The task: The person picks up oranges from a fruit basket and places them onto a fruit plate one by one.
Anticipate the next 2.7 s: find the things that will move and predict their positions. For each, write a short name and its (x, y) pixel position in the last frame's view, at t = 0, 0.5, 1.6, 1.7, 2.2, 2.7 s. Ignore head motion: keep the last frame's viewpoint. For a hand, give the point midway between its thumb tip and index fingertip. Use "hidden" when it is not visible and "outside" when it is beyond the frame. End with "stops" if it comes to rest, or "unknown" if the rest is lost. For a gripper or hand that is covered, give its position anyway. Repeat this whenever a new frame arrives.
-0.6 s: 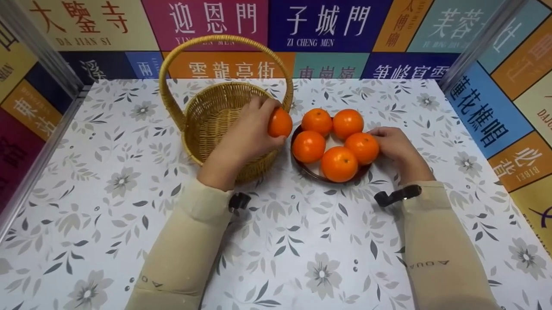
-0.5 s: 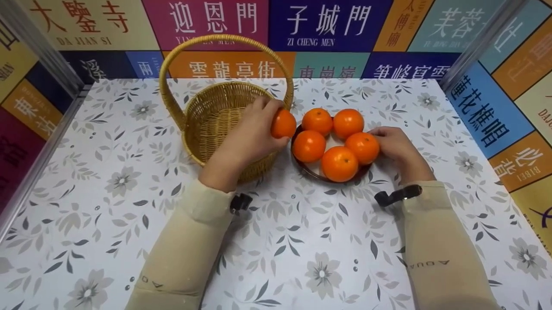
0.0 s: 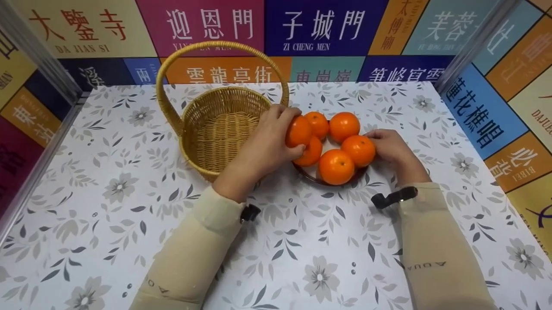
orange: (298, 132) (321, 126) (338, 129) stops
left hand: (308, 126) (331, 120) (349, 125) stops

